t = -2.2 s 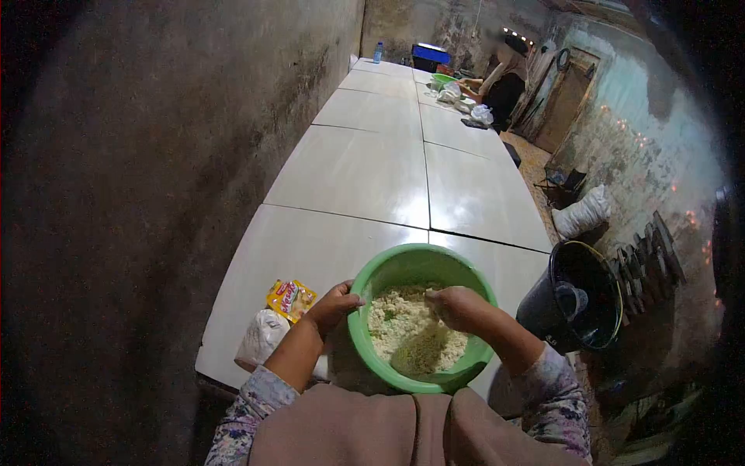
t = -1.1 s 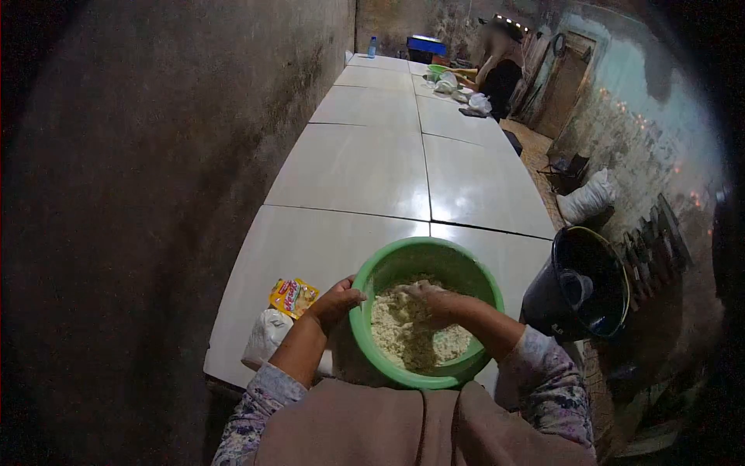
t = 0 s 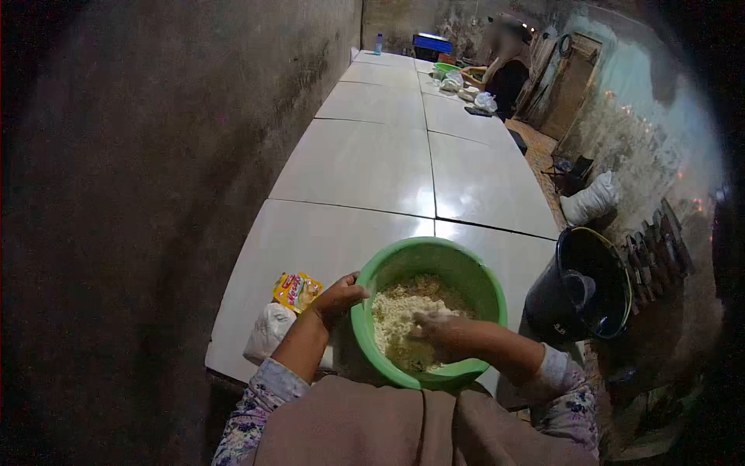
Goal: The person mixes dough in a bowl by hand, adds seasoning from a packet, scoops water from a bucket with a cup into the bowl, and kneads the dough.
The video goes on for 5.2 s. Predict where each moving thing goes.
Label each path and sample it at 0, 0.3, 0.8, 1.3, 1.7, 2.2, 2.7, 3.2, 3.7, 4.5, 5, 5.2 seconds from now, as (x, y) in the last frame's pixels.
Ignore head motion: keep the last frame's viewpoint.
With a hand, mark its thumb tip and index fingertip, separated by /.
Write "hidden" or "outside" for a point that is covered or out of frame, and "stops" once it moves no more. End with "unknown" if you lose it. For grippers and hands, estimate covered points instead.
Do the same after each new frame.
right hand: (427, 353)/(398, 335) (410, 326)/(399, 316) (401, 333)/(385, 316) (437, 308)/(425, 306) (444, 330)/(429, 309) (435, 336)/(419, 319) (439, 302)/(442, 288) (449, 300)/(444, 293) (394, 330)/(389, 307) (421, 357)/(399, 342) (434, 304)/(428, 290) (435, 306)/(436, 285)

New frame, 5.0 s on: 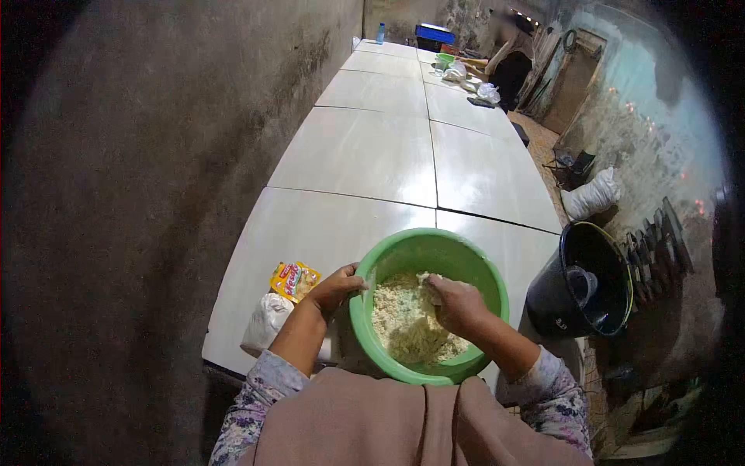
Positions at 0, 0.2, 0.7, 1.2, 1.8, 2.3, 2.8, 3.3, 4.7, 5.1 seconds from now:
right hand: (435, 296)/(430, 281) (437, 299)/(438, 277) (457, 323)/(442, 298) (429, 308)/(422, 285) (452, 358)/(435, 323) (412, 352)/(389, 342) (433, 295)/(431, 287) (429, 319)/(425, 295) (433, 319)/(445, 300) (445, 329)/(426, 308)

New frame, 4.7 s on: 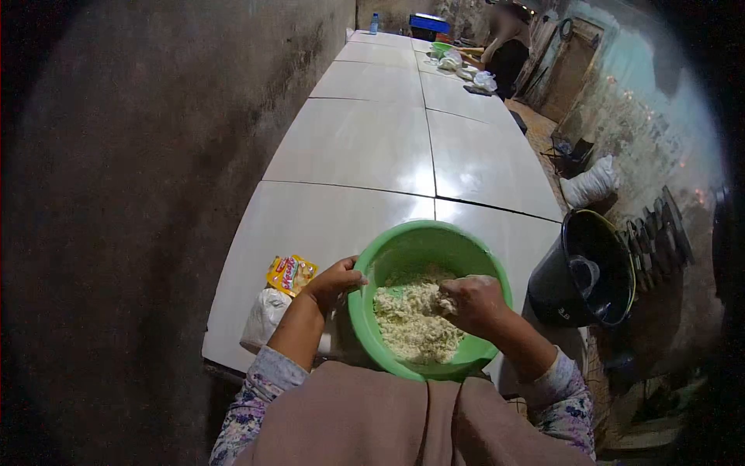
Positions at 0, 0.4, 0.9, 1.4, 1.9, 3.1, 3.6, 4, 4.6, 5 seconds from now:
right hand: (436, 310)/(449, 290) (449, 321)/(429, 299) (452, 343)/(426, 313) (448, 300)/(446, 281) (457, 311)/(453, 294) (423, 314)/(433, 304) (439, 343)/(415, 335) (428, 305)/(430, 289) (470, 324)/(469, 319) (420, 335)/(391, 306)

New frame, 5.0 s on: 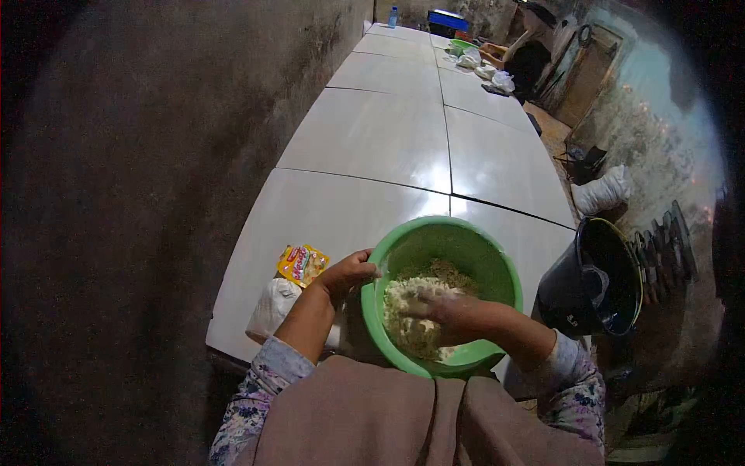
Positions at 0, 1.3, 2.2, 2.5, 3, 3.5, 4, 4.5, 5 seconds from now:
right hand: (430, 333)/(403, 302) (457, 296)/(455, 269) (423, 338)/(398, 319) (446, 295)/(441, 285) (462, 317)/(457, 291) (434, 334)/(420, 324) (456, 312)/(460, 284) (443, 327)/(442, 308) (437, 347)/(417, 316)

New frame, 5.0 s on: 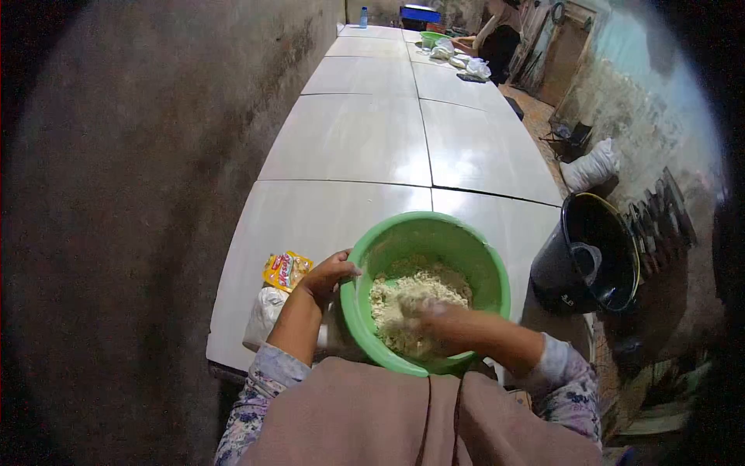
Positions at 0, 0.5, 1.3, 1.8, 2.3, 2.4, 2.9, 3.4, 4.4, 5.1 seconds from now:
right hand: (424, 340)/(400, 311) (437, 284)/(429, 274) (457, 311)/(438, 279) (417, 277)/(413, 270) (451, 254)/(440, 241) (453, 256)/(439, 243) (444, 260)/(445, 257) (412, 334)/(385, 316) (428, 294)/(426, 285) (449, 292)/(441, 274)

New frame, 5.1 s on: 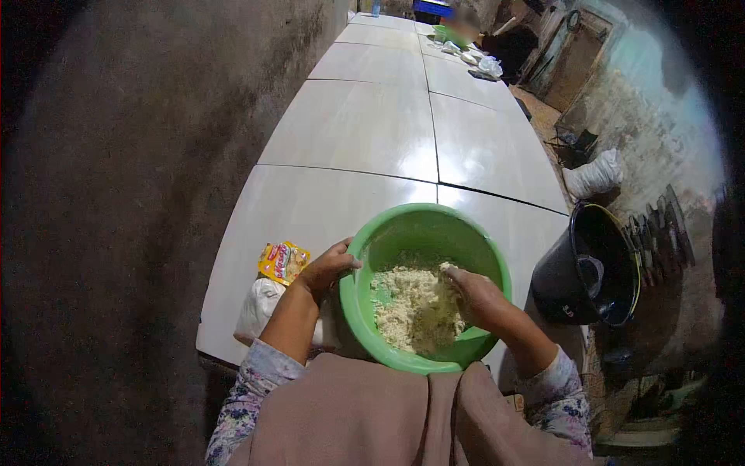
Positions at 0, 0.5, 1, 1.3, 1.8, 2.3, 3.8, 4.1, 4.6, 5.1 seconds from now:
right hand: (452, 295)/(445, 275) (465, 314)/(449, 271) (445, 285)/(441, 265) (433, 319)/(418, 289) (433, 277)/(430, 266) (452, 280)/(440, 256) (449, 293)/(434, 270) (461, 293)/(439, 262) (468, 284)/(454, 274) (440, 305)/(422, 290)

